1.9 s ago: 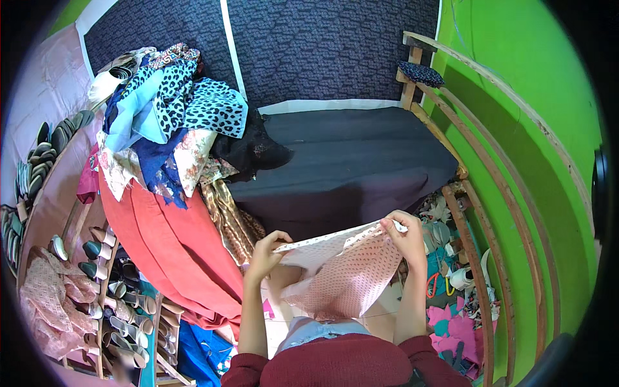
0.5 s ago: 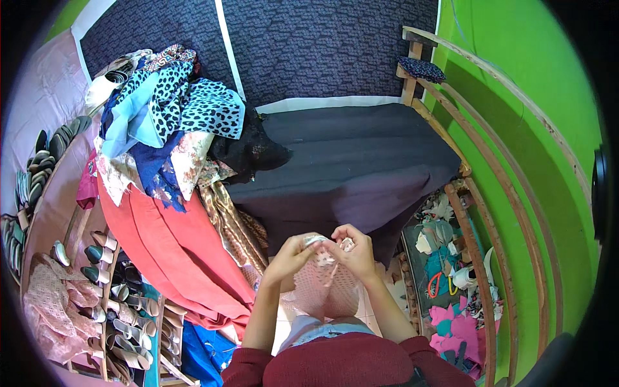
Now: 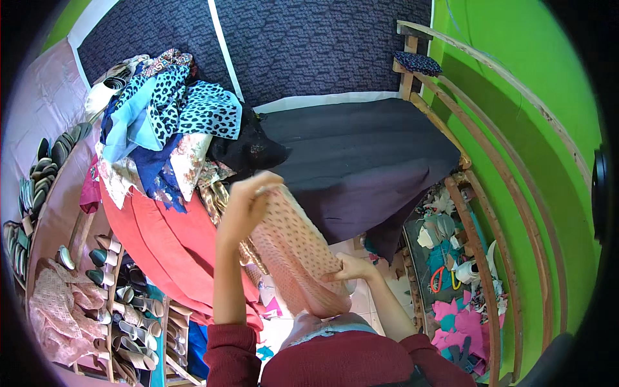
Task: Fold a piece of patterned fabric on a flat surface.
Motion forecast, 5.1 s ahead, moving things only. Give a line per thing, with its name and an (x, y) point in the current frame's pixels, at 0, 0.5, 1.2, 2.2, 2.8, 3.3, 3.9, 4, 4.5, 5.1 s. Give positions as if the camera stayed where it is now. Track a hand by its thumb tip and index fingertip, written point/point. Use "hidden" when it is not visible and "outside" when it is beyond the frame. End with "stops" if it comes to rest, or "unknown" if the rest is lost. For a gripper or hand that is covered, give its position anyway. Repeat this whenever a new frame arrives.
pale pink dotted fabric: (300, 253) (244, 254) (280, 280) (318, 275) (318, 274) (298, 248) (298, 265) (298, 264) (301, 268) (305, 280)
left hand: (260, 196)/(275, 182) (116, 168)/(122, 161) (211, 218)/(216, 220) (307, 231)/(312, 228) (235, 229)/(244, 224) (149, 278)/(152, 276) (150, 258)/(152, 259) (151, 257)/(152, 259) (148, 262)/(149, 266) (200, 241)/(199, 239)
right hand: (322, 281)/(322, 271) (358, 307)/(358, 303) (371, 244)/(365, 231) (351, 255)/(338, 233) (391, 206)/(384, 192) (459, 181)/(461, 174) (477, 198)/(477, 190) (480, 198)/(479, 190) (478, 196)/(471, 187) (433, 179)/(432, 174)

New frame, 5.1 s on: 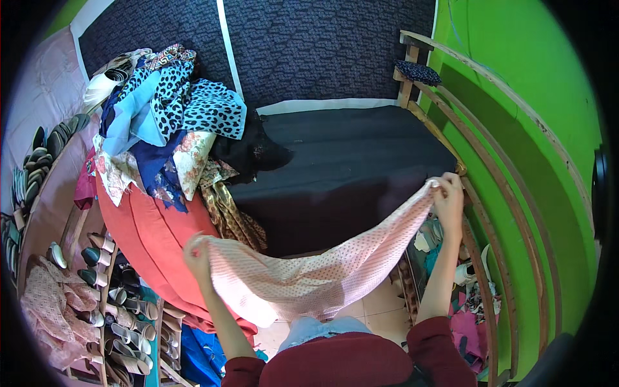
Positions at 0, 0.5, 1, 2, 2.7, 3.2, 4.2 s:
pale pink dotted fabric: (314, 281) (336, 275) (329, 275) (309, 231) (303, 237) (307, 244) (349, 248)
left hand: (202, 241)/(201, 239) (338, 222)/(335, 196) (327, 222)/(340, 213) (234, 111)/(241, 116) (182, 119)/(185, 115) (145, 161)/(148, 160) (305, 196)/(312, 186)
right hand: (437, 184)/(436, 179) (343, 218)/(336, 207) (348, 224)/(349, 211) (347, 256)/(355, 257) (374, 236)/(378, 235) (407, 238)/(402, 234) (383, 251)/(387, 245)

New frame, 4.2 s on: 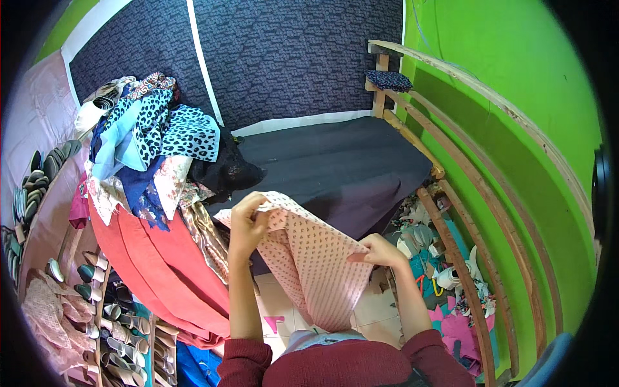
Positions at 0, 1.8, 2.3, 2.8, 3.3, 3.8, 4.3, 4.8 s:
pale pink dotted fabric: (311, 259) (307, 173) (304, 164) (307, 172) (312, 162) (315, 169) (317, 164) (317, 163)
left hand: (263, 211)/(267, 202) (234, 123)/(232, 113) (232, 129)/(228, 120) (234, 138)/(233, 138) (251, 136)/(248, 131) (281, 154)/(278, 157) (296, 148)/(298, 152) (317, 154)/(319, 157)
right hand: (352, 261)/(357, 255) (370, 130)/(365, 114) (355, 118)/(352, 105) (361, 117)/(365, 119) (362, 119)/(362, 118) (352, 136)/(355, 135) (351, 131)/(353, 130) (324, 154)/(326, 153)

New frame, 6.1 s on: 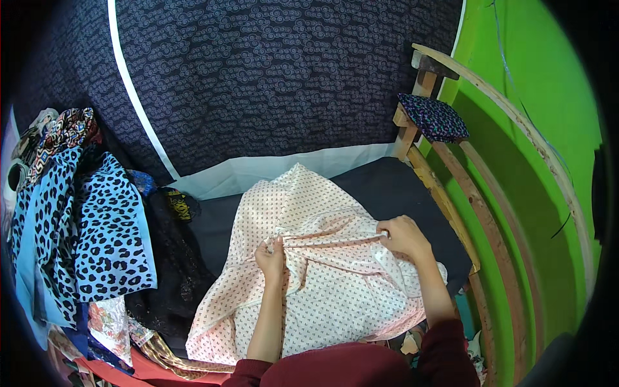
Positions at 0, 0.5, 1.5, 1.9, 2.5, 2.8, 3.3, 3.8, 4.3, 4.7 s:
pale pink dotted fabric: (319, 266) (319, 266) (316, 270) (316, 272) (314, 273) (313, 273) (315, 274) (311, 279) (315, 299) (327, 308)
left hand: (279, 237)/(278, 240) (277, 238)/(278, 241) (266, 232)/(265, 237) (266, 232)/(267, 238) (268, 230)/(266, 234) (269, 231)/(268, 235) (271, 230)/(269, 232) (261, 243)/(267, 242) (304, 303)/(308, 326) (317, 327)/(316, 341)
right hand: (382, 240)/(382, 231) (387, 246)/(383, 243) (340, 319)/(331, 307) (369, 312)/(360, 306) (313, 328)/(307, 323) (355, 299)/(351, 296) (356, 301)/(354, 298) (355, 271)/(351, 268) (314, 311)/(310, 293) (335, 354)/(315, 318)

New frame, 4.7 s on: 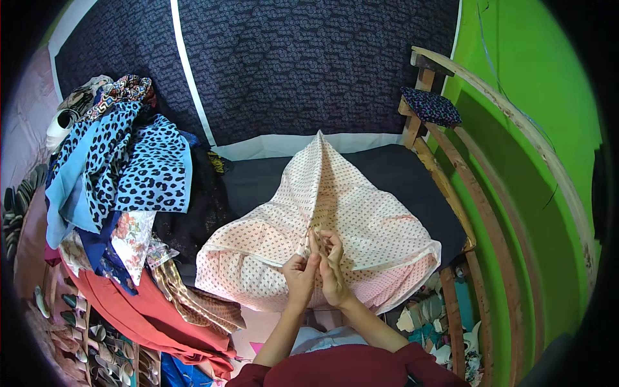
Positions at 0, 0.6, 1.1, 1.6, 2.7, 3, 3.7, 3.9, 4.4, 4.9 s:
pale pink dotted fabric: (324, 227) (319, 234) (310, 273) (259, 313) (251, 322) (253, 315) (281, 311) (287, 304) (300, 298) (300, 276)
left hand: (314, 250)/(312, 266) (270, 288)/(276, 284) (231, 359)/(240, 361) (146, 381)/(154, 375) (119, 268)/(130, 265) (124, 242)/(135, 242) (152, 221)/(154, 220) (154, 219)/(159, 219) (165, 227)/(176, 221) (184, 228)/(179, 207)
right hand: (324, 262)/(312, 234) (299, 270)/(280, 256) (253, 313)/(243, 309) (260, 318)/(246, 313) (374, 325)/(373, 315) (402, 337)/(402, 324) (407, 352)/(415, 347) (436, 310)/(445, 294) (450, 267)/(447, 265) (421, 251)/(428, 227)

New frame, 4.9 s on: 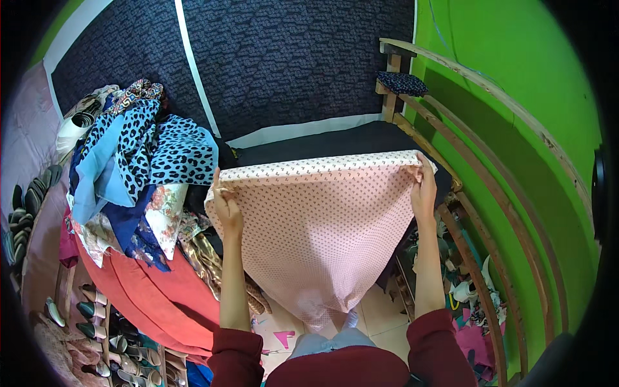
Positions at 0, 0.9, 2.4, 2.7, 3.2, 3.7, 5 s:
pale pink dotted fabric: (324, 227) (326, 197) (323, 198) (323, 198) (328, 200) (329, 203) (330, 206)
left hand: (222, 190)/(216, 173) (283, 144)/(267, 141) (267, 179)/(265, 175) (250, 234)/(246, 237) (273, 242)/(257, 240) (267, 237)/(264, 236) (251, 245)/(233, 218)
right hand: (417, 178)/(417, 156) (369, 132)/(372, 119) (372, 146)/(368, 144) (399, 180)/(397, 176) (409, 199)/(416, 192) (410, 191)/(415, 193) (421, 186)/(428, 163)

